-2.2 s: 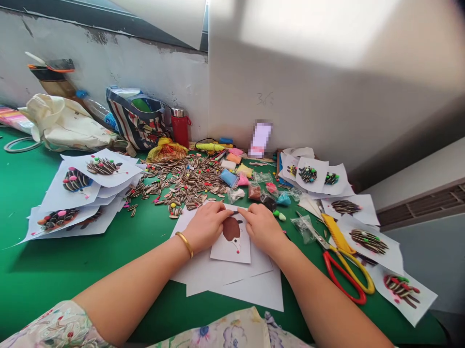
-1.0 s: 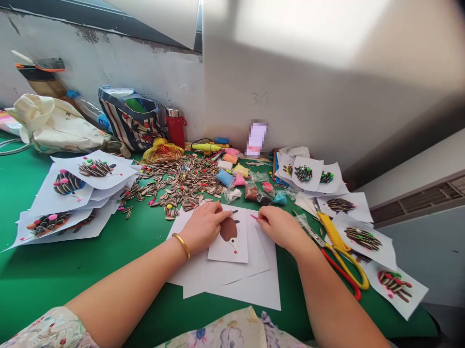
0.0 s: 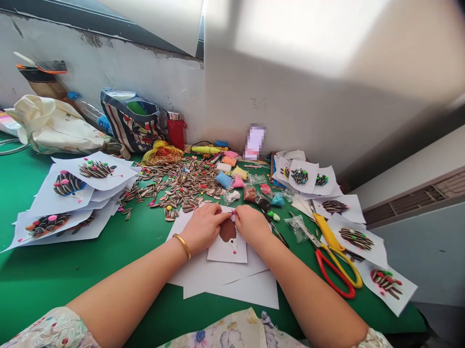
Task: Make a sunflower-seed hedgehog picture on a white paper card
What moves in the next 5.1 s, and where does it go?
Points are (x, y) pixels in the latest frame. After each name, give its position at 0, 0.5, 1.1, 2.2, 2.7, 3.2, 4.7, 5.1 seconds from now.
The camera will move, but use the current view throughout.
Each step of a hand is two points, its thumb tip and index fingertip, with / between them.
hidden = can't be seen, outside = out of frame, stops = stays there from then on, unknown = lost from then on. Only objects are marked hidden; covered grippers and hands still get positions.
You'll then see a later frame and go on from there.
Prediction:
small pink clay tool: (234, 214) (245, 213) hidden (250, 217) stops
right hand: (238, 215)/(237, 218) (248, 214)/(244, 215) (235, 213)/(234, 213) (243, 231)/(236, 231) (251, 237)/(238, 230) (251, 239)/(236, 232) (250, 238)/(235, 230) (251, 237)/(236, 228)

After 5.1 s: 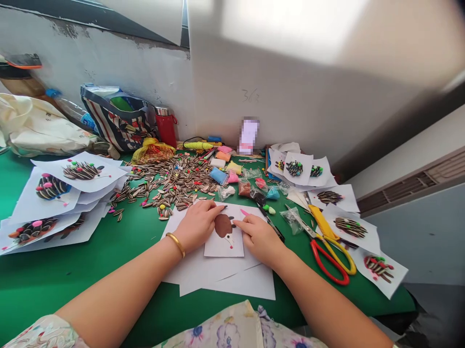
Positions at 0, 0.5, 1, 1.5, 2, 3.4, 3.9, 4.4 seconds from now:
left hand: (213, 216)/(225, 208) (213, 216)/(224, 207) (212, 215)/(221, 207) (212, 216)/(222, 207) (213, 217)/(223, 206) (224, 209)/(225, 210) (219, 200)/(220, 193) (218, 200)/(214, 199)
right hand: (246, 232)/(231, 224) (248, 226)/(236, 216) (244, 228)/(233, 225) (244, 230)/(232, 227) (244, 229)/(233, 220) (242, 228)/(231, 214) stops

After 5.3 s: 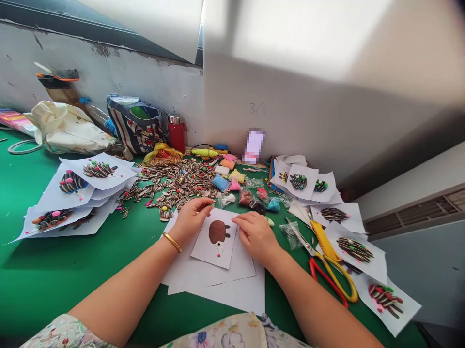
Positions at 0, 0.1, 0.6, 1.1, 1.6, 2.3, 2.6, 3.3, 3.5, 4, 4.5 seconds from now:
small pink clay tool: hidden hidden hidden (245, 230) (246, 227) (234, 237) (232, 239) (232, 238) (231, 239) (235, 230) (233, 231)
left hand: (212, 207)/(213, 204) (213, 208)/(214, 203) (221, 212)/(225, 210) (230, 207)/(237, 206) (212, 258)/(228, 218) (213, 251)/(228, 216) stops
right hand: (242, 228)/(231, 220) (240, 232)/(228, 222) (244, 232)/(233, 226) (248, 226)/(243, 223) (248, 227)/(247, 228) (237, 238)/(234, 241) (235, 239)/(233, 242) (235, 237)/(235, 240) (235, 238)/(234, 242) (239, 229)/(237, 232) (239, 230)/(237, 235)

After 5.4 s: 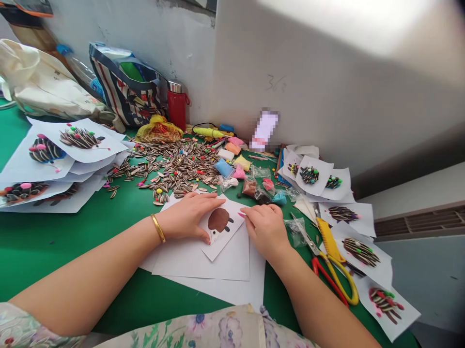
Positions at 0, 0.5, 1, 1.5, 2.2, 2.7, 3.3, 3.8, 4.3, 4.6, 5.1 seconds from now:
small pink clay tool: (242, 215) (247, 217) hidden hidden hidden hidden hidden hidden hidden (249, 232) (249, 232)
handful of sunflower seeds: hidden hidden hidden hidden hidden (183, 164) (174, 158) (167, 172) (185, 182) (196, 194) (199, 198)
left hand: (210, 242)/(225, 203) (208, 232)/(220, 195) (207, 210)/(214, 201) (207, 249)/(224, 206) (213, 232)/(225, 203) (199, 170)/(195, 162) (171, 140)/(177, 148) (171, 163)/(169, 163) (190, 169)/(188, 176) (206, 176)/(202, 191) (212, 181)/(206, 193)
right hand: (245, 215)/(239, 214) (252, 219)/(243, 213) (246, 228)/(234, 225) (232, 240)/(234, 211) (233, 239)/(231, 212) (233, 240)/(231, 212) (235, 241)/(233, 213) (233, 243)/(231, 213) (236, 224)/(231, 210) (221, 195)/(217, 186) (222, 193)/(224, 195)

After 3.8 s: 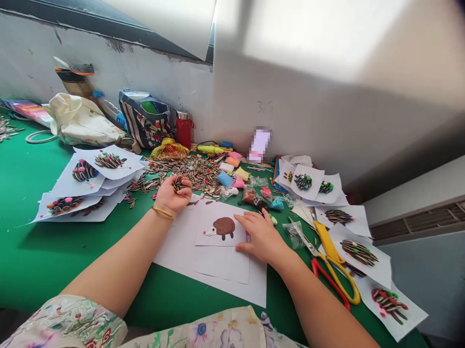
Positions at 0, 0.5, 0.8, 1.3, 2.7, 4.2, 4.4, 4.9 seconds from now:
handful of sunflower seeds: (178, 185) (193, 192) (202, 201) (205, 205) (202, 199) (201, 197) (200, 200) (204, 195)
single striped sunflower seed: hidden hidden hidden (223, 199) (223, 212) (215, 192) (218, 194) (222, 207)
left hand: (181, 177)/(180, 177) (197, 181)/(196, 186) (210, 186)/(208, 198) (215, 190)/(211, 200) (205, 185)/(205, 194) (205, 187)/(204, 192) (207, 189)/(208, 188) (201, 188)/(209, 185)
right hand: (237, 246)/(234, 218) (238, 226)/(233, 214) (223, 201)/(220, 194) (224, 199)/(227, 201) (226, 213)/(221, 211) (219, 194)/(218, 197) (222, 196)/(218, 196) (227, 198)/(221, 198)

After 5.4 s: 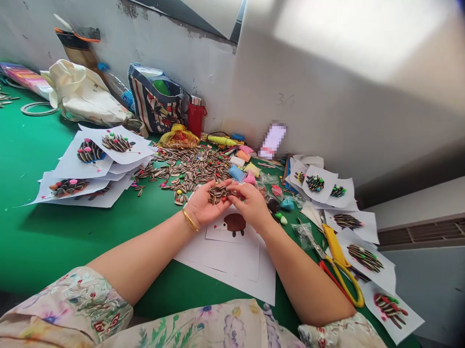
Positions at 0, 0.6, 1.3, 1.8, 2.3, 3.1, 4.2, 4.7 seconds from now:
handful of sunflower seeds: (217, 193) (216, 190) (207, 182) (214, 188) (213, 191) (215, 190) (215, 190) (219, 195)
single striped sunflower seed: hidden hidden hidden hidden (219, 193) (229, 222) (229, 223) hidden
left hand: (217, 182)/(230, 179) (214, 179)/(227, 176) (204, 173)/(216, 168) (210, 177)/(224, 173) (214, 180)/(227, 175) (212, 180)/(224, 175) (212, 180)/(225, 175) (220, 183)/(234, 180)
right hand: (232, 196)/(228, 189) (231, 195)/(225, 195) (207, 221)/(208, 222) (234, 195)/(233, 198) (220, 192)/(221, 193) (235, 222)/(229, 226) (241, 216)/(232, 216) (225, 207)/(222, 206)

